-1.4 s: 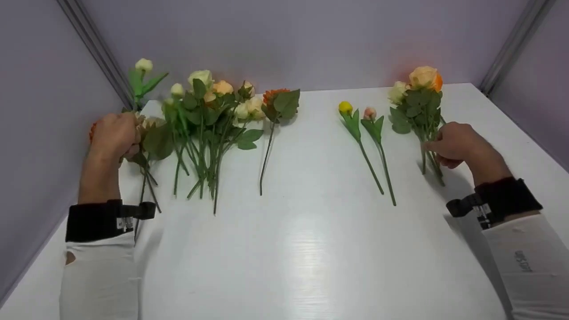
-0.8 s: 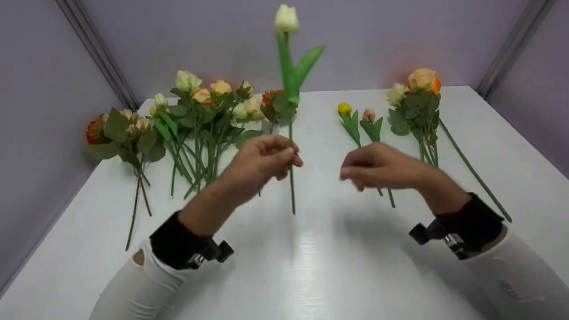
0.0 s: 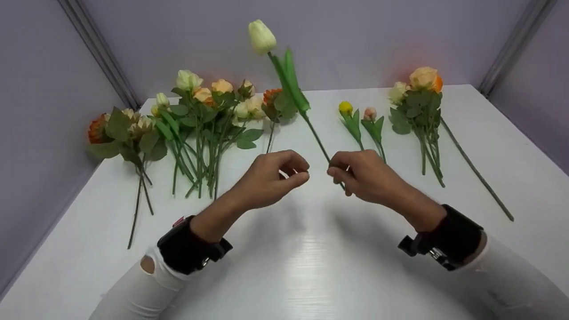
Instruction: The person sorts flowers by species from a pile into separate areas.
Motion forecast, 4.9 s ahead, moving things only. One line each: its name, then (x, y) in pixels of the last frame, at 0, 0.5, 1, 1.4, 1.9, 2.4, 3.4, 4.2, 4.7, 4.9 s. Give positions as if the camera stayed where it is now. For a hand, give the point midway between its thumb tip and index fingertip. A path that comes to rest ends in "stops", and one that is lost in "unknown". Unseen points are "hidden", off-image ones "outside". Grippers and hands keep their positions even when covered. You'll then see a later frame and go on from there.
white tulip: (302, 108) (362, 129) (352, 142) stops
pink and cream tulip: hidden hidden hidden hidden (160, 106) (212, 84) (260, 68) (274, 119) (299, 115) (365, 101)
left hand: (307, 170) (190, 156) (185, 172) (177, 138) (168, 116) (213, 110) (266, 128) (301, 153) (290, 148) (236, 139)
right hand: (330, 174) (375, 164) (370, 173) (368, 173) (379, 175) (386, 175) (368, 170) (320, 202) (337, 178) (379, 155)

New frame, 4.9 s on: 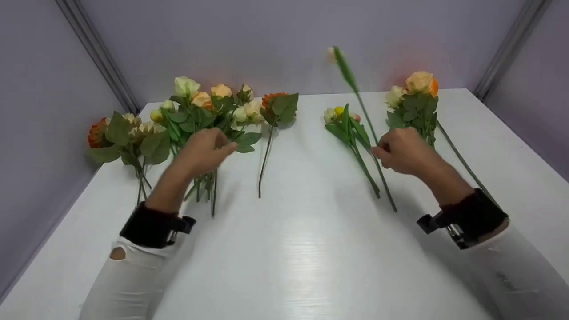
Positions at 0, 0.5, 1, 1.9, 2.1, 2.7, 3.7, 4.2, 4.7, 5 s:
pink and cream tulip: (361, 105) (375, 147) (374, 147) (369, 147) stops
white tulip: hidden hidden hidden hidden hidden (175, 129) (371, 107) (395, 96) (384, 149) (382, 150)
left hand: (235, 143) (192, 174) (180, 179) (184, 164) (187, 171) (175, 146) (312, 191) (190, 141) (142, 180) (138, 163)
right hand: (376, 158) (392, 181) (389, 184) (380, 176) (380, 176) (380, 175) (319, 170) (382, 138) (389, 170) (387, 170)

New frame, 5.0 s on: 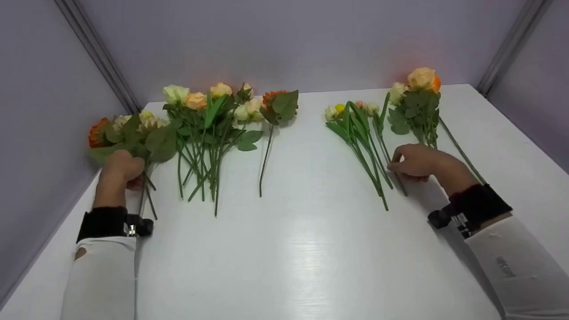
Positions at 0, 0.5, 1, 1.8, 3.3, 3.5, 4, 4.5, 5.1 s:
cream dahlia with broad leaves: (148, 156) (146, 146) (133, 76) (285, 123) (284, 123) (273, 125) (265, 126) (281, 142) (300, 154)
left hand: (140, 164) (132, 145) (154, 94) (302, 159) (284, 163) (273, 164) (265, 165) (271, 178) (274, 196)
right hand: (390, 167) (389, 166) (377, 152) (308, 203) (315, 213) (315, 214) (314, 217) (314, 221) (315, 223)

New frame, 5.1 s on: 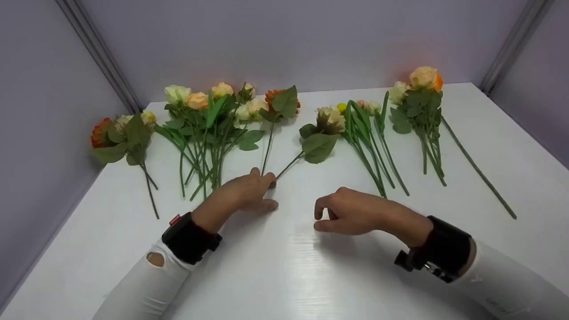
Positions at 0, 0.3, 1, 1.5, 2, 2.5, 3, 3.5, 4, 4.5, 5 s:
cream dahlia with broad leaves: (301, 154) (280, 147) stops
yellow and white tulip: hidden hidden (205, 136) (209, 123) (337, 129) (351, 116) (376, 142) (377, 147) stops
long-stemmed pale peach rosebud: (224, 143) (224, 143) (224, 143) (224, 143) (224, 143) (224, 143) (224, 143) (225, 144) (226, 144) (261, 111) (270, 115)
left hand: (276, 195) (272, 194) (197, 177) (206, 155) (303, 189) (302, 193) (214, 170) (223, 179) (221, 160) (281, 162) (291, 158)
right hand: (317, 223) (317, 225) (318, 219) (318, 218) (314, 178) (333, 169) (382, 163) (385, 171) (384, 169) (323, 189) (317, 230)

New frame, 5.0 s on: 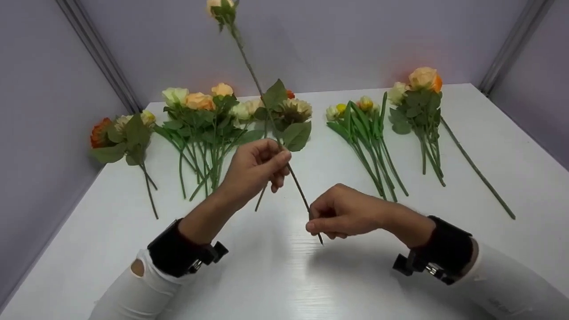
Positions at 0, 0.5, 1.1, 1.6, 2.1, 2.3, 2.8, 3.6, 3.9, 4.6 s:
long-stemmed pale peach rosebud: (269, 116) (263, 133) (275, 144) (392, 84) (444, 132) (440, 134) stops
white tulip: hidden hidden hidden hidden (181, 151) (182, 151) (181, 151) (180, 125) (174, 114) (277, 106)
left hand: (290, 158) (276, 146) (288, 154) (214, 147) (189, 181) (188, 185) (181, 179) (187, 132) (176, 114) (297, 166)
right hand: (316, 230) (314, 221) (316, 196) (402, 125) (444, 164) (445, 171) (447, 161) (438, 154) (434, 155) (332, 189)

